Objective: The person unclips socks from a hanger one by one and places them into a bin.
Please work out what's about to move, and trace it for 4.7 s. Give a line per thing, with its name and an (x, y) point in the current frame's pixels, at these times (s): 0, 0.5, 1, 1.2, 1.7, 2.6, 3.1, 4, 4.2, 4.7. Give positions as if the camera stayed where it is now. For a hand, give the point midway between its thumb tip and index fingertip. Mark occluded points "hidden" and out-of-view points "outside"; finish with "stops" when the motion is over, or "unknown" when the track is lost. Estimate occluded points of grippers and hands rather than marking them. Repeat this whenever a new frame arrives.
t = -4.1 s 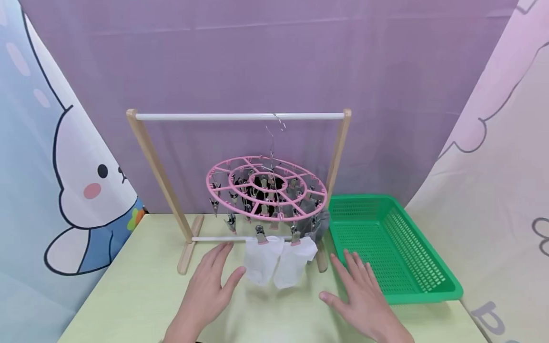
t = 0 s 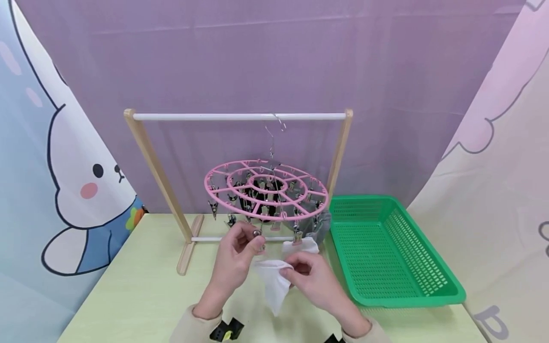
white sock: (274, 283) (286, 280) (307, 268) (314, 265) (346, 244) (383, 234) (387, 275) stops
left hand: (260, 239) (253, 236) (243, 232) (240, 231) (236, 228) stops
right hand: (279, 272) (294, 268) (322, 251) (332, 246) (359, 233) (376, 224) (369, 243) (325, 239) (312, 244) (288, 253)

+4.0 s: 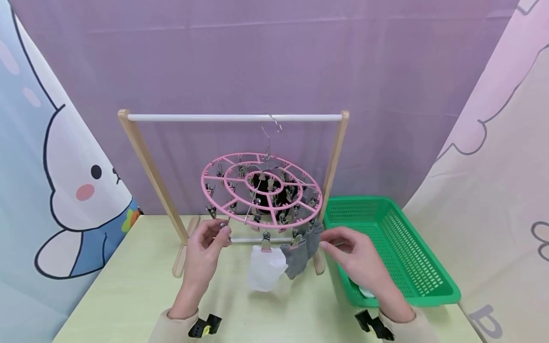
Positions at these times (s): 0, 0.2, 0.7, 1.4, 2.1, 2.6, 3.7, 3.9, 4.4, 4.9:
white sock: (267, 269) (267, 269) (267, 269) (264, 270) (265, 272) (264, 276) (256, 283) (258, 279) (260, 281) (274, 288)
left hand: (226, 226) (227, 226) (227, 227) (229, 228) (247, 242) (265, 238) (269, 243) (270, 243) (267, 243) (265, 241)
right hand: (317, 242) (303, 247) (280, 255) (273, 258) (273, 262) (270, 266) (269, 268) (269, 268) (269, 268) (279, 274)

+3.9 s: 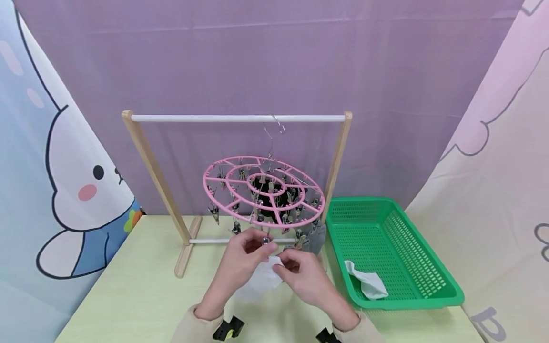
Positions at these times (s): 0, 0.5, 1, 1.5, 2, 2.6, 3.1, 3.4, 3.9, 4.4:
white sock: (261, 280) (263, 281) (277, 289) (297, 275) (323, 257) (361, 233) (378, 238) (366, 265) (360, 276) (368, 280)
left hand: (272, 243) (270, 244) (268, 242) (262, 239) (250, 233) (242, 228) (237, 228) stops
right hand: (272, 269) (271, 269) (282, 275) (307, 261) (336, 243) (383, 220) (392, 230) (372, 255) (358, 270) (340, 260)

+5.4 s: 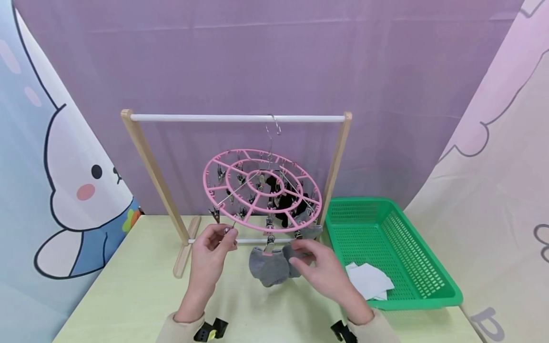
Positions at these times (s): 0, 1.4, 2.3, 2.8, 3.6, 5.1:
gray sock: (269, 267) (265, 274) (269, 284) (268, 285) (271, 287) (338, 258)
left hand: (233, 232) (236, 235) (273, 242) (275, 244) (268, 245) (236, 235)
right hand: (288, 254) (270, 270) (269, 275) (272, 277) (272, 281) (344, 254)

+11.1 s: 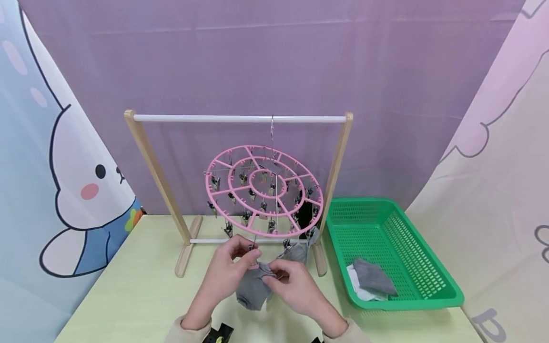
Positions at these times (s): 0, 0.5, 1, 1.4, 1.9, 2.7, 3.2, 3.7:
gray sock: (254, 287) (259, 288) (268, 293) (281, 290) (304, 273) (346, 251) (374, 232) (389, 231)
left hand: (257, 252) (254, 249) (246, 245) (238, 238) (229, 233) stops
right hand: (261, 278) (262, 279) (272, 283) (289, 278) (315, 265) (357, 240) (381, 221) (394, 220)

